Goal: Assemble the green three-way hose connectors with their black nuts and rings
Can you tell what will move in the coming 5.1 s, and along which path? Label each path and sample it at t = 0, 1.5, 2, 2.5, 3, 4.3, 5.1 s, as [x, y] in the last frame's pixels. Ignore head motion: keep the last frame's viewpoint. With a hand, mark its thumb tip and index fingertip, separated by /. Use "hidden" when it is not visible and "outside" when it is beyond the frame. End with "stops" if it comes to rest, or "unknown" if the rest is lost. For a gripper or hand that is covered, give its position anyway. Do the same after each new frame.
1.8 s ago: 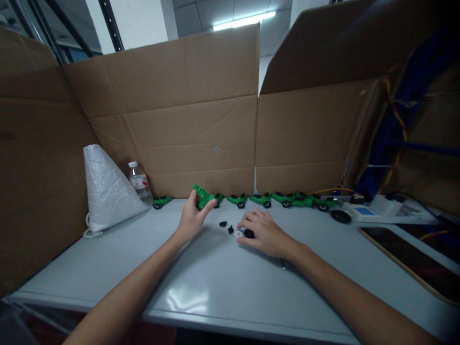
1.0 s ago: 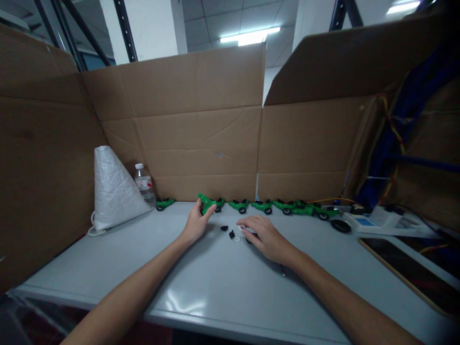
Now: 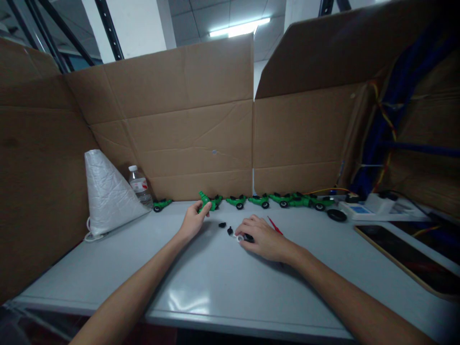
green three-way connector body: [206, 201] [217, 206] [227, 212] [225, 212] [230, 211] [228, 220] [229, 220]
small black plastic fitting: [230, 231] [237, 217] [240, 210] [240, 213] [238, 213] stops
left hand: [211, 204]/[208, 215] [218, 204]/[221, 203] [229, 213]/[229, 211] [228, 210]/[227, 212] [233, 221]/[230, 211] stops
right hand: [242, 243]/[238, 240] [239, 218]/[235, 218] [244, 211]/[242, 210] [242, 213]/[239, 211] [241, 213]/[238, 211] [237, 221]/[239, 215] [238, 219]/[241, 211]

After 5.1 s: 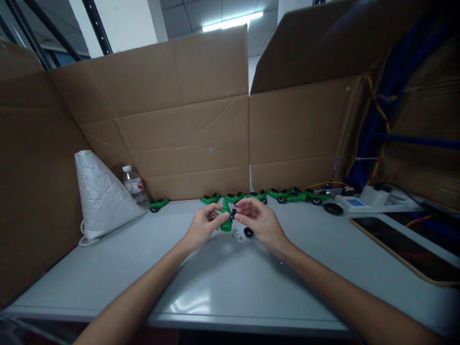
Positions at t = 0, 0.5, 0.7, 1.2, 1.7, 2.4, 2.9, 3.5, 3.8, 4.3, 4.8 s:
left hand: [229, 215]/[228, 212] [229, 216]/[227, 212] [230, 216]/[227, 214] [230, 218]/[227, 213] [230, 219]/[225, 213] [231, 221]/[225, 214] [231, 218]/[225, 218] [231, 217]/[227, 217] [233, 219]/[228, 219] [235, 223]/[226, 223] [234, 216]/[234, 221]
right hand: [235, 216]/[238, 208] [235, 215]/[238, 215] [235, 216]/[238, 216] [234, 217]/[239, 217] [234, 218]/[238, 217] [236, 219]/[238, 218] [235, 218]/[237, 219] [235, 218]/[238, 219] [236, 220]/[238, 220] [236, 222]/[239, 221] [238, 215]/[246, 226]

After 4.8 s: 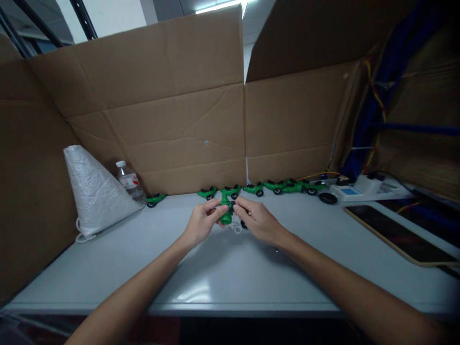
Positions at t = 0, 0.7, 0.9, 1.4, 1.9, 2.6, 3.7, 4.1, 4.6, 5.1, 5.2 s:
green three-way connector body: [226, 211] [230, 212] [229, 209] [229, 208] [231, 218] [213, 201] [201, 204] [195, 202] [197, 202] [209, 205] [213, 207]
small black plastic fitting: [232, 206] [238, 210] [237, 209] [236, 207] [236, 210] [214, 191] hidden hidden hidden hidden [216, 199]
left hand: [229, 208]/[230, 213] [233, 215]/[234, 223] [230, 218]/[235, 212] [232, 215]/[234, 212] [230, 210]/[235, 221] [212, 195]/[216, 197] [198, 190]/[209, 196] [189, 185]/[203, 193] [192, 187]/[205, 194] [210, 194]/[210, 199] [214, 198]/[213, 201]
right hand: [233, 208]/[241, 218] [239, 211]/[246, 222] [237, 209]/[243, 222] [238, 206]/[241, 218] [236, 210]/[240, 219] [248, 196]/[248, 201] [250, 210]/[247, 213] [232, 230]/[227, 229] [230, 232]/[230, 234] [232, 216]/[233, 219] [235, 210]/[234, 213]

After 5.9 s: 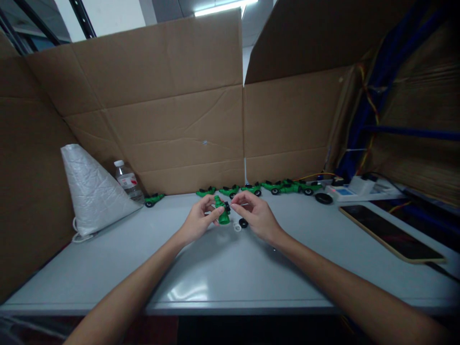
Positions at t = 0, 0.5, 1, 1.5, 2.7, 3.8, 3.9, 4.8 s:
green three-way connector body: [222, 212] [222, 212] [228, 215] [228, 216] [229, 225] [230, 234] stops
small black plastic fitting: [227, 207] [227, 209] [230, 209] [229, 210] [229, 219] hidden hidden hidden
left hand: [225, 210]/[222, 207] [226, 212]/[223, 208] [228, 215]/[223, 209] [229, 217]/[223, 209] [232, 228]/[225, 217] [231, 240]/[223, 230] [231, 242]/[222, 231] [229, 232]/[224, 229]
right hand: [233, 206]/[233, 206] [232, 206]/[233, 207] [233, 205]/[233, 206] [232, 206]/[233, 207] [230, 213]/[231, 216] [228, 227]/[222, 229] [228, 227]/[222, 229] [265, 198]/[268, 198]

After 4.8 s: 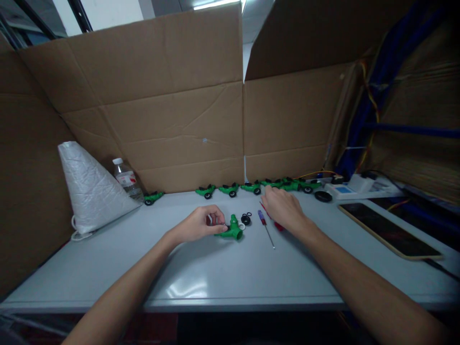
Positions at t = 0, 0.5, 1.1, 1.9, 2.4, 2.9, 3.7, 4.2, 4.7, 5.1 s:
green three-way connector body: [232, 230] [231, 230] [232, 231] [236, 228] [234, 229] [233, 226] [242, 234] stops
small black plastic fitting: hidden hidden [228, 229] [232, 227] [230, 227] [229, 224] [238, 231] [238, 232] hidden hidden
screwdriver with blue-purple handle: [264, 223] [264, 223] [264, 223] [264, 223] [264, 223] [275, 226] [232, 198] [222, 199] [211, 201] [224, 197]
left hand: [228, 230]/[223, 226] [228, 229]/[224, 227] [229, 232]/[225, 229] [233, 229]/[230, 228] [231, 228]/[227, 228] [230, 225]/[227, 225] [239, 234]/[236, 232] stops
right hand: [264, 196]/[268, 196] [262, 205]/[270, 202] [271, 207]/[271, 208] [269, 205]/[273, 203] [257, 212]/[261, 207] [262, 197]/[260, 199] [239, 201]/[235, 196] [231, 197]/[230, 198] [219, 204]/[215, 201] [225, 200]/[226, 198]

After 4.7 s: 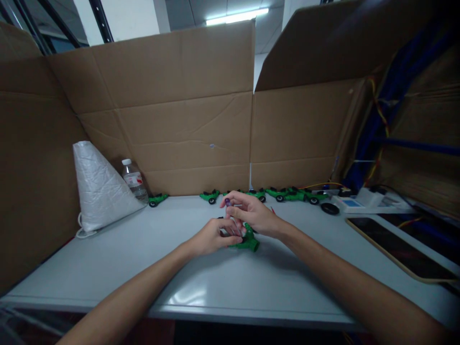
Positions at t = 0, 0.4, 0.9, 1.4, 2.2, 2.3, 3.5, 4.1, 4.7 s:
screwdriver with blue-purple handle: [229, 208] [239, 206] [242, 208] stops
right hand: [226, 211]/[222, 207] [233, 206]/[233, 205] [234, 204]/[231, 206] [234, 206]/[231, 208] [239, 198]/[230, 205] [238, 199]/[228, 207] [231, 215]/[235, 209] [233, 211]/[232, 209] [236, 201]/[229, 209]

